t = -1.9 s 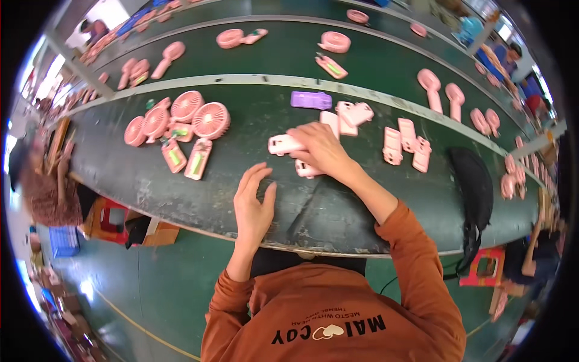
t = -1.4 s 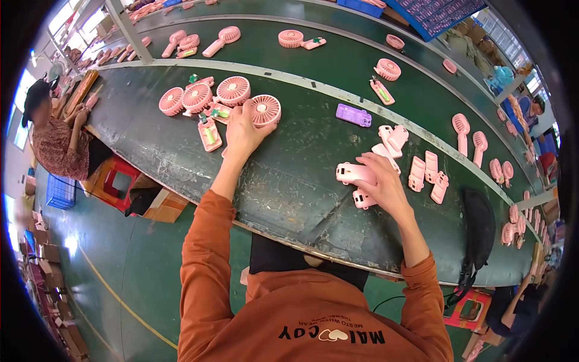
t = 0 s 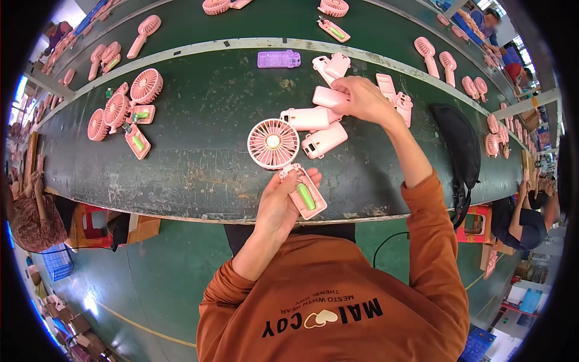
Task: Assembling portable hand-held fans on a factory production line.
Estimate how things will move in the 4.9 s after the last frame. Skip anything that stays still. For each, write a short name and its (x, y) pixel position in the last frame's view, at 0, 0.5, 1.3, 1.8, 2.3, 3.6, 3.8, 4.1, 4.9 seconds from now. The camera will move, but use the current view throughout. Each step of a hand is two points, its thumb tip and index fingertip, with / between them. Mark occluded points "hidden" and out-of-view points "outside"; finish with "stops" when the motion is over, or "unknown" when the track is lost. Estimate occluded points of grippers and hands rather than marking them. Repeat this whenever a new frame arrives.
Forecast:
pink hand-held fan: (282, 161) (301, 169) (319, 159) (310, 165) (238, 165) (191, 198) (192, 197) (202, 198) (227, 185)
pink handle cover: (331, 99) (372, 168) (391, 184) (379, 203) (330, 183) (188, 222) (193, 219) (218, 219) (259, 216)
left hand: (293, 172)/(301, 168) (315, 184)/(320, 176) (324, 175)/(329, 168) (321, 182)/(326, 173) (254, 177)/(260, 167) (255, 194)/(261, 180) (259, 195)/(261, 180) (257, 204)/(255, 181) (261, 214)/(267, 180)
right hand: (338, 106)/(336, 89) (387, 178)/(372, 167) (378, 201)/(383, 175) (380, 217)/(378, 195) (334, 190)/(340, 166) (269, 218)/(259, 190) (272, 217)/(261, 189) (276, 218)/(282, 200) (294, 212)/(272, 231)

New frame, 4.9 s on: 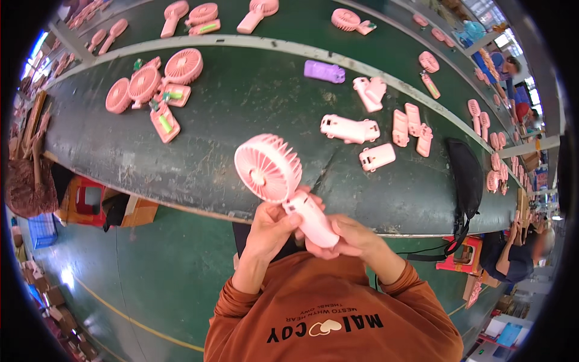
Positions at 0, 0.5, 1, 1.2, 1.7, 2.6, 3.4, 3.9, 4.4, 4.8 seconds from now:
pink hand-held fan: (281, 186) (418, 53) (422, 53) (418, 59) stops
pink hand-held fan: (429, 69) (429, 69) (429, 69) (429, 69) (439, 73) (237, 127) (228, 152) (318, 155) (320, 178) (263, 271)
pink handle cover: (310, 220) (447, 63) (463, 48) (451, 127) stops
left hand: (300, 218)/(304, 187) (212, 186)/(211, 171) (266, 185)/(257, 169) (259, 189)/(250, 173) (267, 186)/(257, 171) (265, 168)/(267, 153) (287, 191)/(284, 176) (259, 186)/(279, 182) (313, 224)/(311, 201) (329, 226)/(329, 205)
right hand: (332, 220)/(303, 236) (401, 76)/(403, 93) (416, 80)/(420, 76) (417, 75)/(420, 71) (437, 94)/(443, 95) (273, 176)/(258, 158) (213, 151)/(228, 117) (341, 145)/(324, 116) (333, 164)/(327, 141) (341, 163)/(333, 145)

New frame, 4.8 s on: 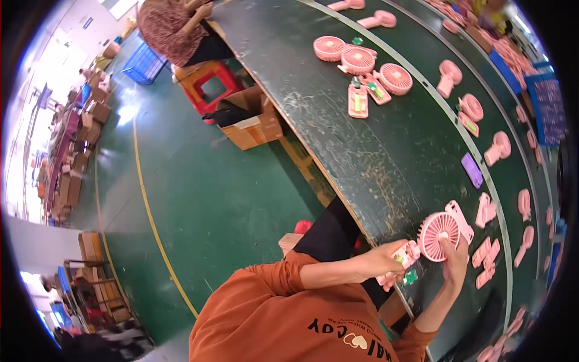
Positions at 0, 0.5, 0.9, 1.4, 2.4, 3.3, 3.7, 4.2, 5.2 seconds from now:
pink hand-held fan: (428, 244) (419, 244) (417, 221) (420, 229) stops
left hand: (403, 271)/(414, 258) (413, 251)/(413, 262) (395, 227)/(400, 237) (393, 236)/(402, 243) (396, 237)/(404, 241) (395, 232)/(402, 238) (395, 231)/(402, 238) (397, 232)/(403, 238) (398, 236)/(405, 240)
right hand: (441, 238)/(444, 222) (442, 237)/(449, 218) (406, 258)/(410, 239) (413, 246)/(413, 241) (406, 248)/(416, 244) (404, 250)/(407, 248) (409, 248)/(409, 245) (407, 249)/(408, 247) (408, 258)/(411, 251)

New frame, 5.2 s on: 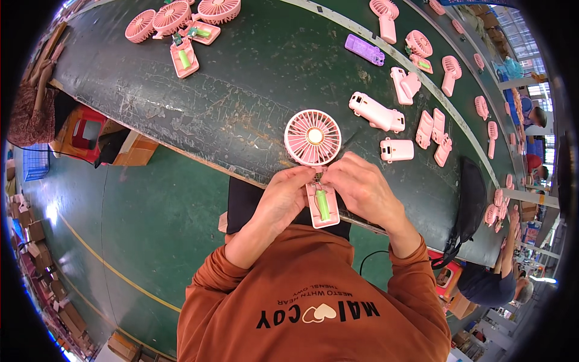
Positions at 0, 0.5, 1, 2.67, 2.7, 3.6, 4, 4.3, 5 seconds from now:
pink hand-held fan: (316, 157) (321, 150) (336, 155) (389, 160) (390, 160) (395, 168) (392, 168) (392, 168) (381, 156)
pink handle cover: (396, 150) (396, 150) (396, 150) (396, 189) (394, 191) (405, 171) (405, 171) (405, 171) (394, 195)
left hand: (309, 169)/(320, 168) (310, 170)/(322, 169) (317, 176)/(323, 169) (354, 160)/(365, 166) (355, 159)/(366, 165) (359, 177)/(365, 171) (355, 177)/(360, 167) (355, 176)/(359, 167) (345, 156)/(363, 160)
right hand: (335, 188)/(332, 180) (333, 191)/(333, 183) (331, 182)/(329, 174) (392, 209)/(407, 188) (391, 210)/(406, 188) (370, 192)/(375, 181) (362, 198)/(369, 183) (362, 197)/(369, 183) (386, 213)/(405, 193)

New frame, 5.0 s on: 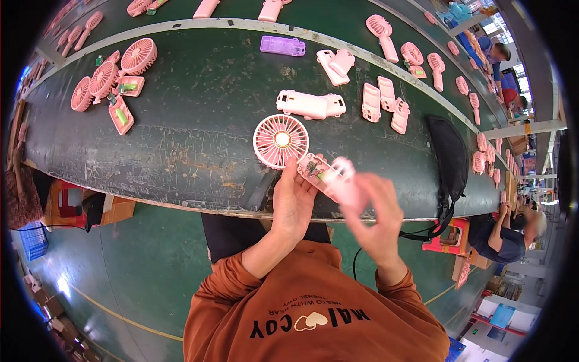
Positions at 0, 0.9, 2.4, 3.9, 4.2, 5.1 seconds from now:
pink hand-held fan: (293, 155) (289, 155) (332, 160) (411, 34) stops
pink hand-held fan: (138, 59) (138, 59) (138, 59) (146, 58) (165, 50) (338, 141)
pink handle cover: (345, 185) (321, 183) (334, 195) (413, 49) stops
left hand: (288, 159)/(311, 156) (285, 158)/(314, 156) (297, 194)/(298, 166) (164, 62)/(138, 38) (190, 52)/(151, 21) (290, 205)/(301, 156)
right hand: (348, 203)/(359, 177) (331, 201)/(337, 178) (303, 215)/(303, 200) (285, 93)/(275, 80) (288, 97)/(281, 77) (375, 127)/(340, 88)

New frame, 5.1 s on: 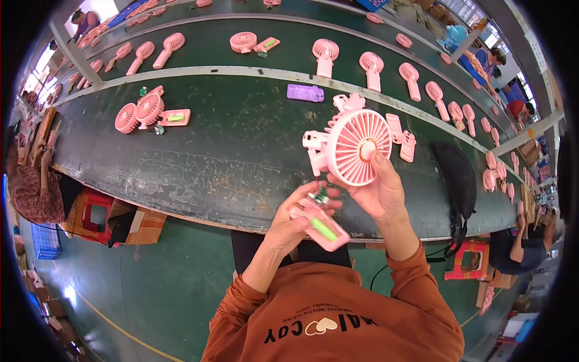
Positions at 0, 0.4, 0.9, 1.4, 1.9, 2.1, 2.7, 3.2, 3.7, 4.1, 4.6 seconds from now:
pink hand-held fan: (349, 166) (354, 172) (334, 191) (328, 190) (308, 188) (306, 189) (305, 192) (293, 187) (292, 190) stops
left hand: (314, 218)/(322, 183) (291, 209)/(310, 200) (320, 222)/(323, 209) (326, 229)/(330, 209) (307, 200)/(321, 207) (305, 199)/(318, 205) (305, 207)/(313, 208) (294, 203)/(307, 201) stops
right hand: (373, 150)/(348, 126) (368, 177)/(369, 139) (347, 186)/(340, 164) (338, 174)/(329, 161) (336, 186)/(334, 158) (340, 208)/(331, 192) (323, 219)/(323, 215) (316, 215)/(321, 211) (312, 213)/(317, 210) (307, 224)/(307, 219) (309, 220)/(310, 215)

